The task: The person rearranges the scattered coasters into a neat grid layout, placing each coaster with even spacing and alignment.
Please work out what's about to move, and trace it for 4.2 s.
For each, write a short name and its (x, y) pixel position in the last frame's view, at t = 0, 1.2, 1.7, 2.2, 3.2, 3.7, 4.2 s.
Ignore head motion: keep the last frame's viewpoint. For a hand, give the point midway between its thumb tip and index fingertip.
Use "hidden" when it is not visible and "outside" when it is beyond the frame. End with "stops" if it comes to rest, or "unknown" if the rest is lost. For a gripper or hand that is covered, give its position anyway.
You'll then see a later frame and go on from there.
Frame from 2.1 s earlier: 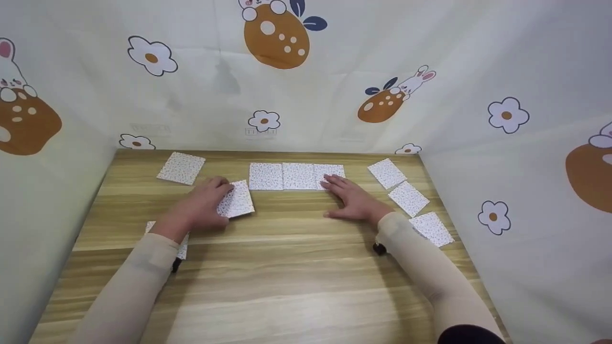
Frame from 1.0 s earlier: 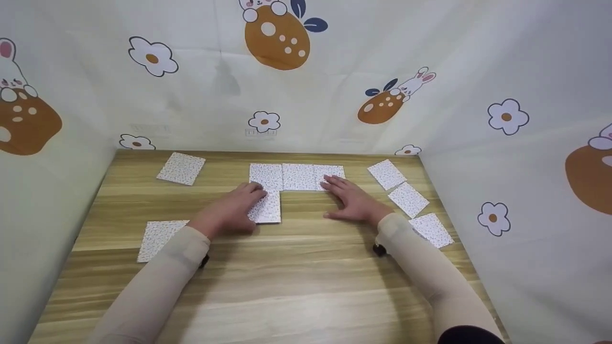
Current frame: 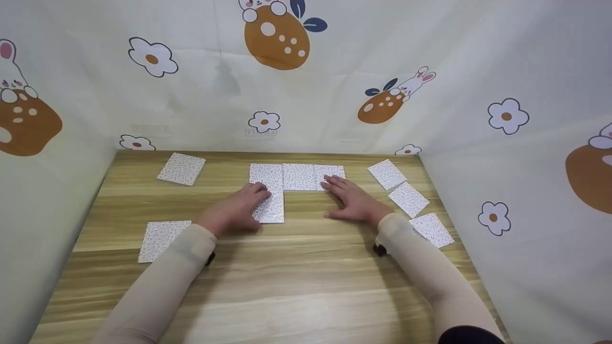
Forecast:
left hand: (261, 212) (261, 211) (255, 211) (225, 213) (175, 244) stops

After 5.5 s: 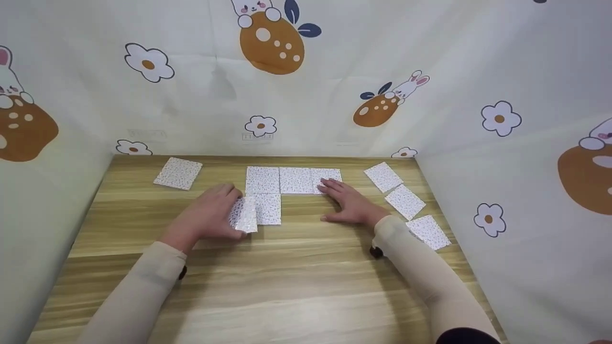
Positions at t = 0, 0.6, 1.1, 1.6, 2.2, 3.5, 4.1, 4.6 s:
white speckled square coaster: (238, 215) (272, 209) (293, 207) (302, 206) stops
left hand: (239, 220) (273, 213) (292, 211) (301, 210) (302, 210) (301, 212) (300, 209) (292, 206)

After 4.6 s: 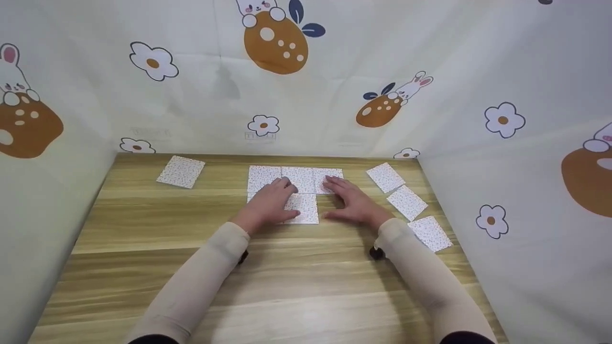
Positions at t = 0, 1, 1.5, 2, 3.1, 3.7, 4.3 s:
white speckled square coaster: (429, 233) (429, 233) (429, 233) (424, 230) (426, 231) (425, 230) (393, 223)
left hand: (294, 206) (288, 195) stops
right hand: (321, 202) (338, 232) (356, 230) (410, 220) (418, 234) (418, 232) (388, 226)

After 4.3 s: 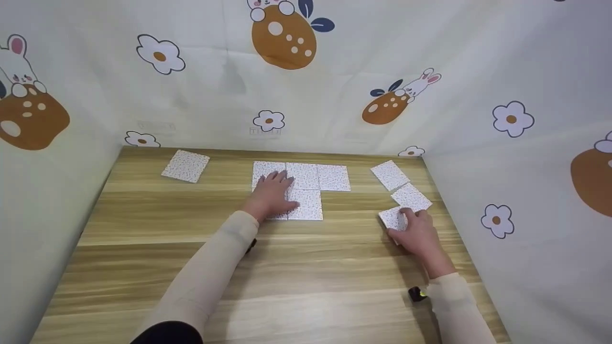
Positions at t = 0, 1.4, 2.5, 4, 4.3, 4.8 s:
white speckled square coaster: (397, 221) (340, 203) stops
right hand: (392, 224) (335, 206) (332, 203) (376, 192) (403, 194) (404, 199)

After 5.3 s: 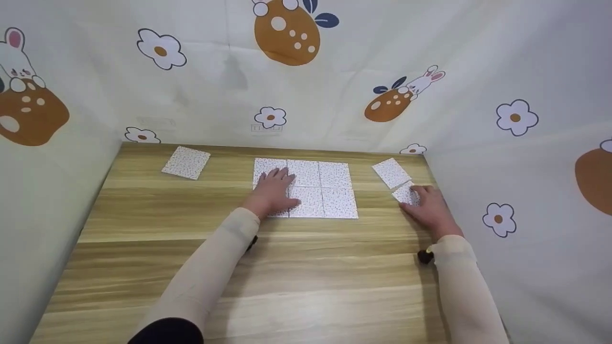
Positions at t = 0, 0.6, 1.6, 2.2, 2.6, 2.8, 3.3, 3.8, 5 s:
white speckled square coaster: (410, 197) (408, 199) (382, 203) (360, 217) (352, 226) (348, 231) (344, 236) stops
right hand: (402, 198) (402, 202) (375, 210) (353, 224) (344, 234) (341, 237) (335, 243) (334, 244) (340, 231)

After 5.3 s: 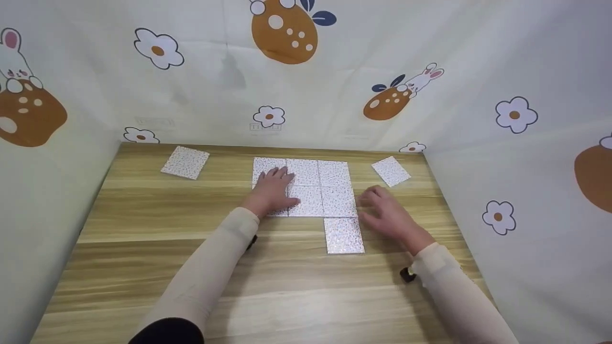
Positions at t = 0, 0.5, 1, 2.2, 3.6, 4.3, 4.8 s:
white speckled square coaster: (391, 171) (391, 170) (390, 170) (389, 171) (368, 176) (336, 196) (317, 218)
right hand: (356, 209) (388, 180) (388, 170) (386, 176) (365, 182) (335, 203) (315, 226)

